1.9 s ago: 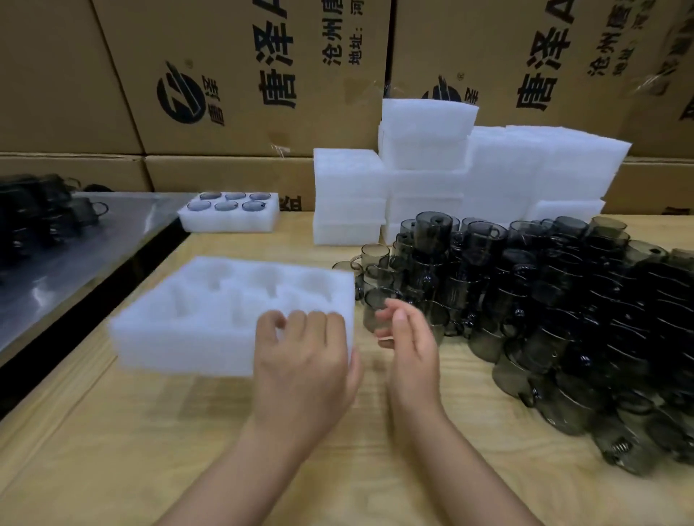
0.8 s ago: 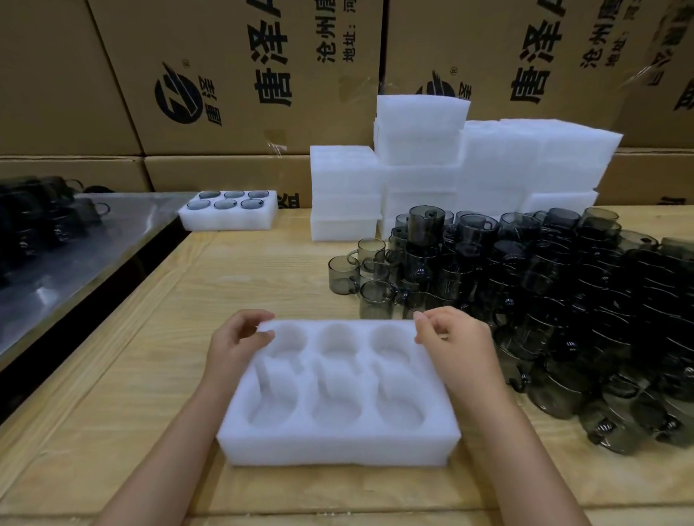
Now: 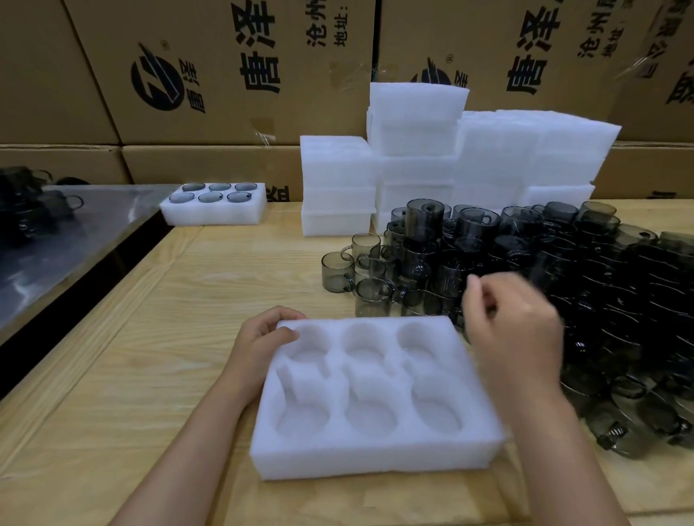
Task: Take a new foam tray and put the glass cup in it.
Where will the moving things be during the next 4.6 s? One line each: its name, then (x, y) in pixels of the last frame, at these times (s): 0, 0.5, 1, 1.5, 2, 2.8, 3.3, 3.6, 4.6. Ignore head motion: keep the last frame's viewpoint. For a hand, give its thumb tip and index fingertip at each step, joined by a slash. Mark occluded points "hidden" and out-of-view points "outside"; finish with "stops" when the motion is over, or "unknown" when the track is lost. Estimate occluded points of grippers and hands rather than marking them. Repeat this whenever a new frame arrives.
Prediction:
white six-pocket foam tray: (374, 395) (364, 397) (356, 393) stops
smoky glass cup: hidden (547, 258) (363, 257) (283, 299) (296, 327) (300, 345) (296, 348) (299, 348) (295, 344)
left hand: (300, 338)/(304, 327) (300, 332)/(306, 324) (284, 305)/(290, 303) (277, 300)/(293, 285) (271, 289)/(295, 291) (293, 308)/(312, 311) (305, 324)/(311, 290) (312, 328)/(311, 294) (289, 319)/(305, 302)
right hand: (478, 277)/(476, 299) (528, 257)/(553, 248) (385, 256)/(385, 253) (298, 290)/(291, 267) (291, 319)/(299, 282) (289, 359)/(277, 309) (280, 382)/(299, 305) (282, 371)/(298, 305) (385, 293)/(375, 291)

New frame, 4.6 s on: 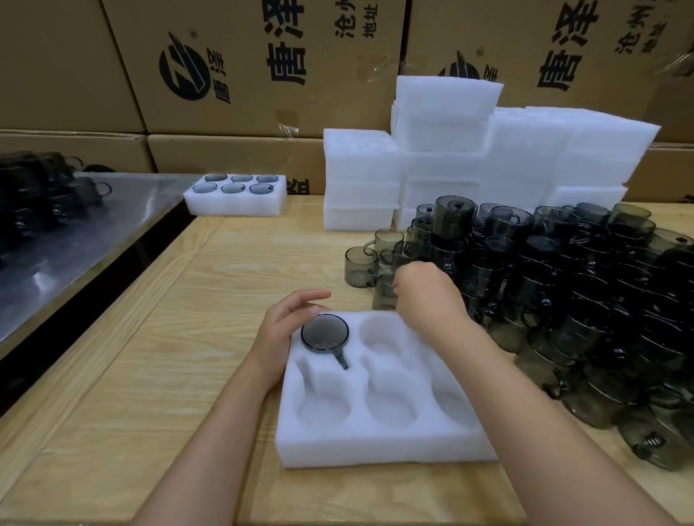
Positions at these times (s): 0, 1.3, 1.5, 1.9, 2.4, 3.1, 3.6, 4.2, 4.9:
smoky glass cup: (390, 291) (386, 293) (389, 301) (388, 319) (386, 332) (379, 334) stops
smoky glass cup: (509, 227) (509, 227) (509, 227) (509, 227) (509, 227) (509, 227) (509, 227) (509, 228) (442, 299)
left hand: (317, 313)/(332, 296) (400, 304)/(389, 265) (401, 306)/(397, 272) (387, 308)/(399, 282) (367, 313)/(375, 308) (324, 283)/(331, 271) (323, 316)/(330, 312) stops
right hand: (412, 290)/(401, 287) (401, 268)/(391, 270) (389, 276)/(387, 265) (404, 287)/(395, 284) (395, 304)/(382, 300) (379, 316)/(367, 293) (418, 259)/(420, 234) (490, 209)/(513, 216) (454, 307)/(416, 276)

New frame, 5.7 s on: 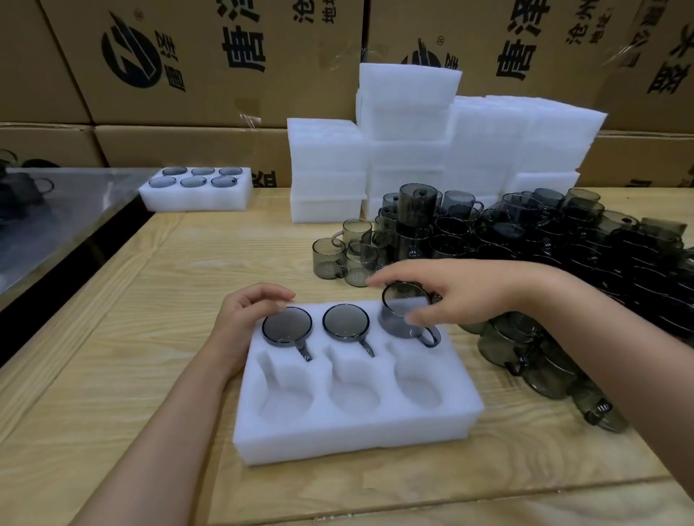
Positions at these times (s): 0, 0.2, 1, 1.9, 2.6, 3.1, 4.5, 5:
smoky glass cup: (416, 205) (416, 205) (416, 205) (416, 205) (417, 203) (412, 205) (283, 381) (290, 403)
left hand: (287, 310)/(297, 300) (288, 256)/(304, 242) (439, 313)/(411, 271) (380, 276)/(355, 252) (249, 285)/(261, 275) (247, 286)/(252, 271) (259, 280)/(291, 287) (314, 357)/(338, 318)
right hand: (404, 318)/(363, 286) (394, 281)/(380, 250) (387, 328)/(371, 282) (384, 337)/(380, 278) (417, 214)/(425, 174) (411, 201)/(410, 195) (278, 394)/(257, 333) (268, 365)/(249, 324)

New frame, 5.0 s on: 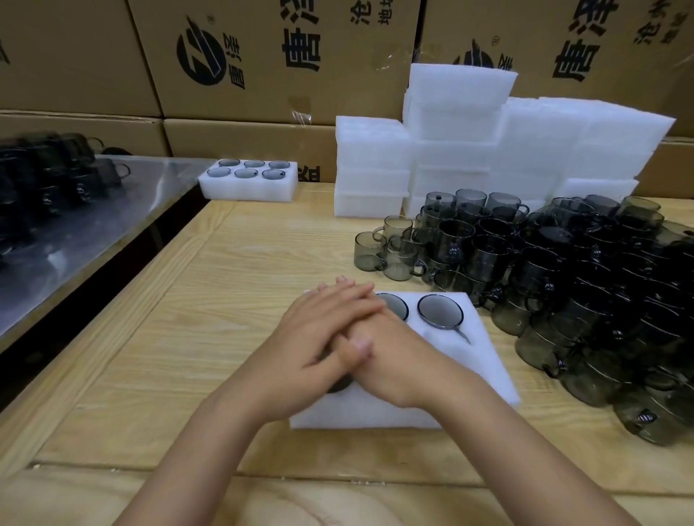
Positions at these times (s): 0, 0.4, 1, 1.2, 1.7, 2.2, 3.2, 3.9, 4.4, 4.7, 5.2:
smoky glass cup: (570, 212) (570, 212) (570, 212) (570, 212) (572, 210) (551, 201) (363, 306) (399, 347) (396, 354) (396, 378) (396, 381)
left hand: (363, 333)/(384, 302) (362, 350)/(388, 317) (316, 293)/(319, 274) (314, 323)/(315, 271) (317, 321)/(319, 275) (312, 311)/(318, 275) (365, 349)/(338, 307) (333, 297)/(343, 312) (371, 280)/(378, 288) (445, 329)/(458, 312) (438, 334)/(454, 304)
right hand: (318, 339)/(300, 302) (310, 364)/(297, 303) (318, 336)/(318, 295) (322, 325)/(319, 298) (550, 195)/(578, 167) (532, 211)/(558, 164) (341, 321)/(358, 263) (395, 357)/(377, 302) (381, 374)/(374, 331) (375, 349)/(361, 290) (369, 349)/(352, 296)

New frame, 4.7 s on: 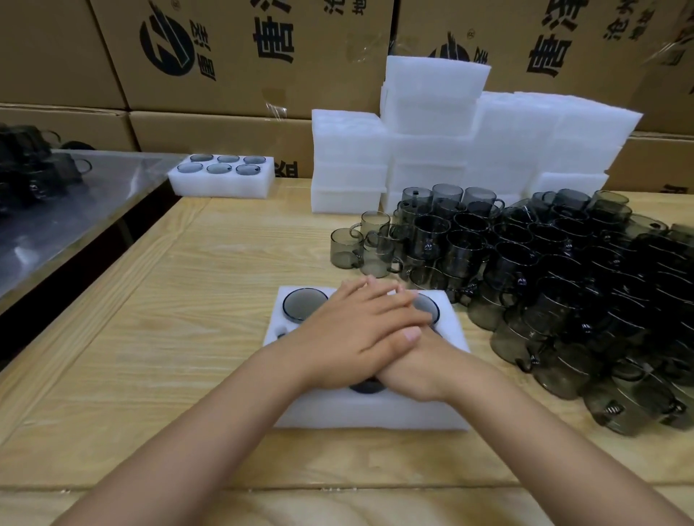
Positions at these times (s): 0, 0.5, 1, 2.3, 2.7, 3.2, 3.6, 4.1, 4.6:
smoky glass cup: (369, 380) (368, 383) (365, 365) (365, 365) (365, 365) (365, 365) (365, 365) (365, 365) hidden
smoky glass cup: (429, 235) (429, 235) (427, 236) (366, 269) (421, 308) (435, 354) (431, 356) (434, 356) hidden
left hand: (416, 329)/(432, 310) (409, 334)/(428, 302) (379, 276)/(381, 270) (380, 295)/(361, 248) (393, 319)/(396, 259) (394, 318)/(415, 313) (395, 327)/(410, 324) (405, 298)/(414, 284) (467, 360)/(468, 313)
right hand: (348, 350)/(333, 289) (341, 350)/(324, 296) (412, 233)/(412, 222) (376, 281)/(360, 221) (416, 302)/(414, 273) (409, 342)/(445, 328) (392, 355)/(433, 325) (426, 290)/(414, 294) (386, 357)/(380, 290)

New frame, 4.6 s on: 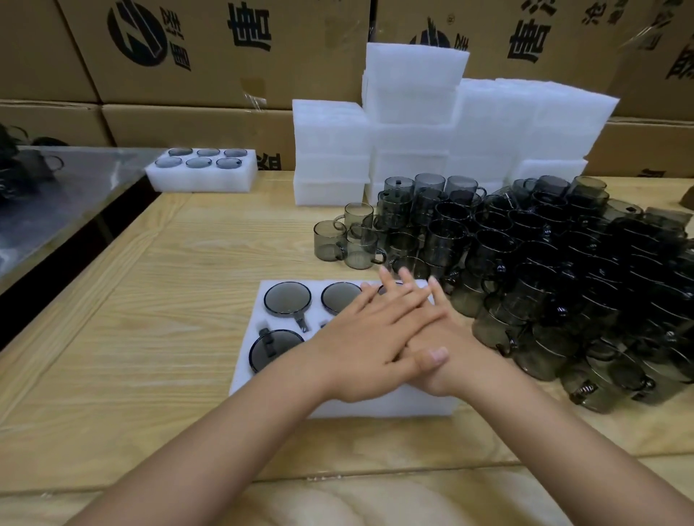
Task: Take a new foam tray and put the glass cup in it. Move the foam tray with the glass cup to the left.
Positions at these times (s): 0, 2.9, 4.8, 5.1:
white six-pocket foam tray: (347, 347) hidden hidden (192, 139)
smoky glass cup: (286, 299) hidden hidden (177, 123)
smoky glass cup: (342, 298) hidden hidden (205, 125)
smoky glass cup: (275, 351) hidden hidden (161, 134)

